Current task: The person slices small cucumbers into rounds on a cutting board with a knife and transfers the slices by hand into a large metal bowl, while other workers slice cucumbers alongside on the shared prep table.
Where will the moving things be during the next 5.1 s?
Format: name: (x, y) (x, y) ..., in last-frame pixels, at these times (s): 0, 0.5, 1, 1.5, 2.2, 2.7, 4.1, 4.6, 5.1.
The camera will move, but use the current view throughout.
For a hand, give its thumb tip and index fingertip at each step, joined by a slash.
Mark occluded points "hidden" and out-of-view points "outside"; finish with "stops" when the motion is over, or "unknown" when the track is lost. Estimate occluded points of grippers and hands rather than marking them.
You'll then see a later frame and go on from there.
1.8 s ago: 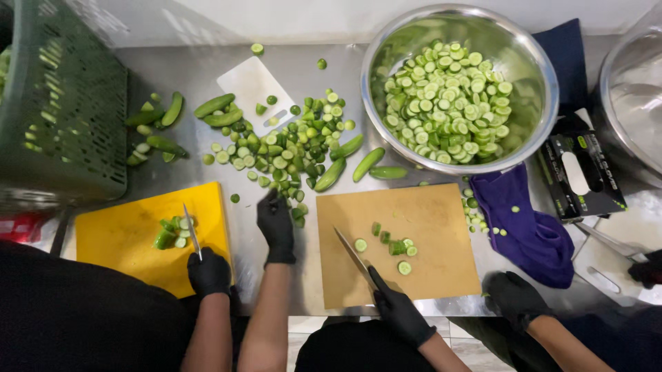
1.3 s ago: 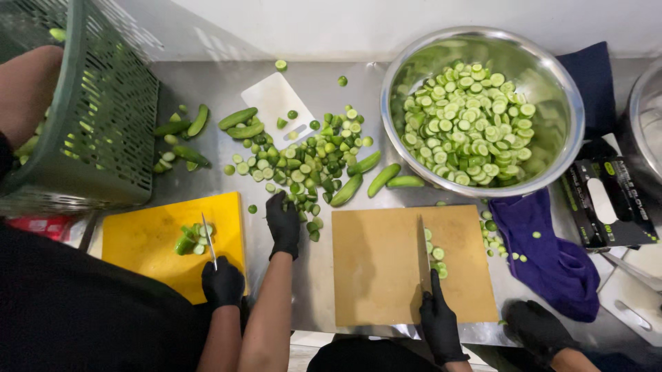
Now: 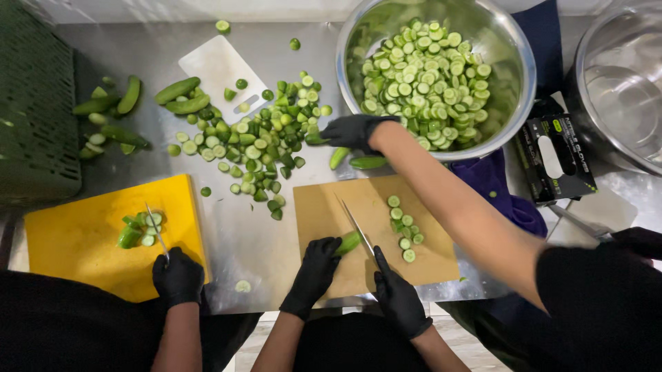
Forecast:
kitchen knife: (361, 234) (358, 238) (393, 245) (383, 246) (383, 235) (379, 228) (364, 231) (362, 234) (355, 232)
small cucumber: (344, 245) (342, 248) (329, 232) (332, 232) (358, 245) (360, 246) (353, 249) stops
left hand: (337, 261)/(338, 241) (340, 265)/(338, 239) (342, 239)/(338, 222) (270, 242)/(250, 222) (352, 259)/(347, 244) (353, 260)/(348, 245) (349, 262)/(345, 248) stops
right hand: (377, 282)/(378, 249) (377, 285)/(377, 252) (398, 287)/(406, 259) (392, 281)/(397, 253) (387, 282)/(395, 250) (385, 278)/(391, 241) (375, 287)/(380, 247) (371, 288)/(376, 247) (369, 287)/(372, 250)

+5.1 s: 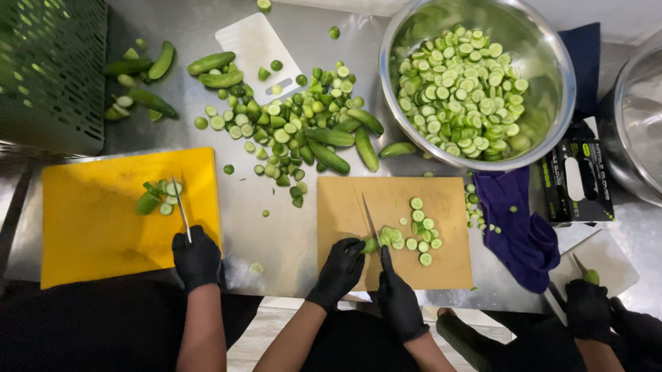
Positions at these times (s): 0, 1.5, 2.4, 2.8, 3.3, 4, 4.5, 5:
kitchen knife: (373, 229) (363, 234) (361, 238) (380, 257) (399, 258) (379, 229) (371, 227) (410, 236)
small cucumber: hidden (351, 207) (351, 207) (351, 207) (368, 215) (361, 245) (358, 244) (356, 238)
left hand: (362, 259)/(362, 244) (361, 256)/(358, 245) (362, 257)/(359, 247) (352, 245)/(345, 233) (348, 211)/(364, 197) (347, 258)/(344, 243) (350, 257)/(344, 241) (378, 227)/(379, 216)
right hand: (381, 285)/(389, 249) (371, 291)/(380, 252) (366, 299)/(375, 255) (390, 293)/(389, 269) (416, 303)/(416, 275) (382, 275)/(390, 245) (380, 271)/(387, 241) (407, 278)/(420, 253)

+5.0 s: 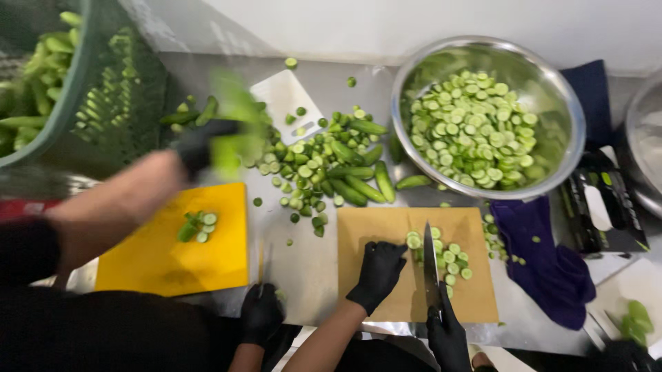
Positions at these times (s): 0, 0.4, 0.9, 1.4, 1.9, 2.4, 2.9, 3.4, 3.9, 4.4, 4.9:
kitchen knife: (431, 269) (417, 283) (403, 275) (399, 261) (399, 259) (393, 263) (392, 262) (393, 260) (388, 267) (392, 259) (386, 271)
small cucumber: (376, 268) (376, 264) (380, 279) stops
left hand: (398, 259)/(399, 248) (383, 278)/(360, 268) (372, 290)/(372, 275) (378, 293)/(377, 277) stops
right hand: (431, 312)/(443, 286) (423, 329)/(430, 299) (410, 322)/(417, 291) (407, 321)/(415, 280) (406, 320)/(413, 280) (405, 320)/(407, 282) (404, 323)/(408, 283) (402, 323)/(407, 283) (397, 330)/(404, 287) (402, 319)/(406, 282) (393, 330)/(399, 285)

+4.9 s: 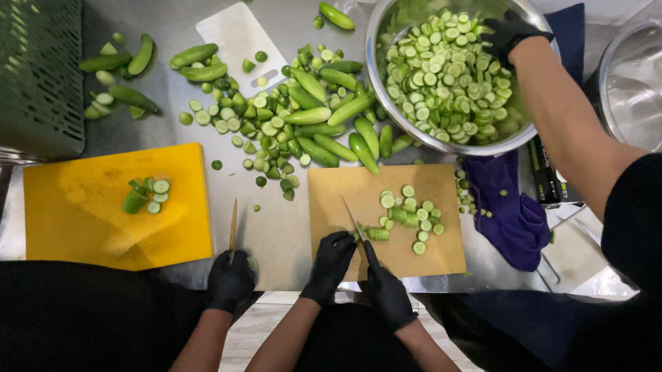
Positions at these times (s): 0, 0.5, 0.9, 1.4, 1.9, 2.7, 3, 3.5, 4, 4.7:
kitchen knife: (358, 228) (353, 230) (357, 228) (376, 238) (378, 241) (367, 222) (366, 223) (361, 220) (424, 237) (384, 166)
small dark green cucumber: (318, 152) (318, 152) (318, 152) (318, 152) (328, 186) (343, 235) stops
left hand: (352, 248)/(351, 238) (351, 246)/(351, 238) (347, 239)/(346, 228) (320, 167)/(323, 151) (347, 161)/(347, 156) (330, 252)/(332, 229) (333, 254)/(324, 219) (333, 250)/(332, 228) (296, 226)/(270, 210) (329, 250)/(326, 221)
right hand: (365, 284)/(372, 242) (364, 284)/(369, 245) (370, 275)/(374, 245) (383, 270)/(384, 243) (388, 283)/(390, 254) (377, 269)/(382, 237) (377, 266)/(381, 236) (374, 268)/(376, 234) (406, 270)/(432, 247) (378, 206)/(411, 174)

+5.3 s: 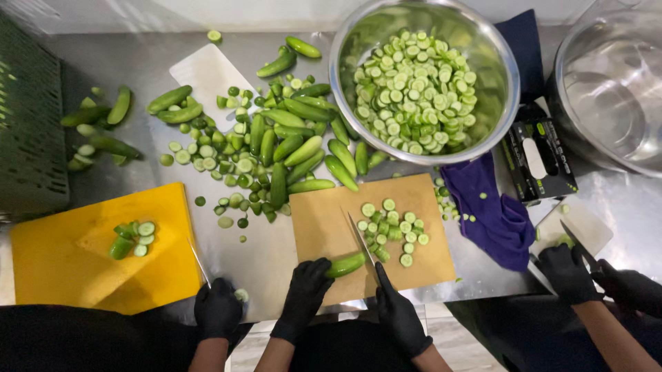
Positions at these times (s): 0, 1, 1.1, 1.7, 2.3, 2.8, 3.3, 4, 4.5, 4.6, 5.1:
kitchen knife: (364, 246) (357, 240) (361, 240) (353, 243) (350, 240) (346, 244) (339, 243) (338, 241) (336, 251) stops
right hand: (376, 292)/(379, 260) (370, 297)/(373, 256) (372, 293)/(376, 255) (368, 292)/(369, 256) (366, 297)/(366, 257) (361, 300)/(362, 260) (356, 302)/(358, 259) (357, 303)/(358, 261) stops

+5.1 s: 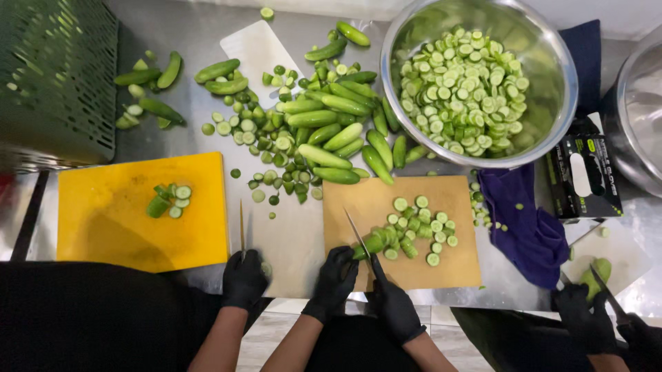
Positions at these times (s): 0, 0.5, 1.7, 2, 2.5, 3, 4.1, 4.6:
kitchen knife: (360, 240) (357, 240) (411, 255) (475, 239) (482, 229) stops
bunch of cucumber slices: (414, 229) (414, 229) (414, 229) (414, 229) (408, 227) (398, 222) hidden hidden
left hand: (356, 265)/(352, 253) (357, 266)/(354, 255) (317, 220)/(306, 208) (364, 254)/(339, 215) (393, 264)/(386, 215) (384, 239)/(384, 211) (397, 182)/(410, 173) (369, 207)/(369, 194)
right hand: (373, 296)/(377, 255) (369, 298)/(374, 259) (410, 281)/(421, 251) (469, 258)/(479, 244) (401, 254)/(418, 209) (393, 243)/(395, 222) (444, 220)/(452, 197) (395, 259)/(420, 213)

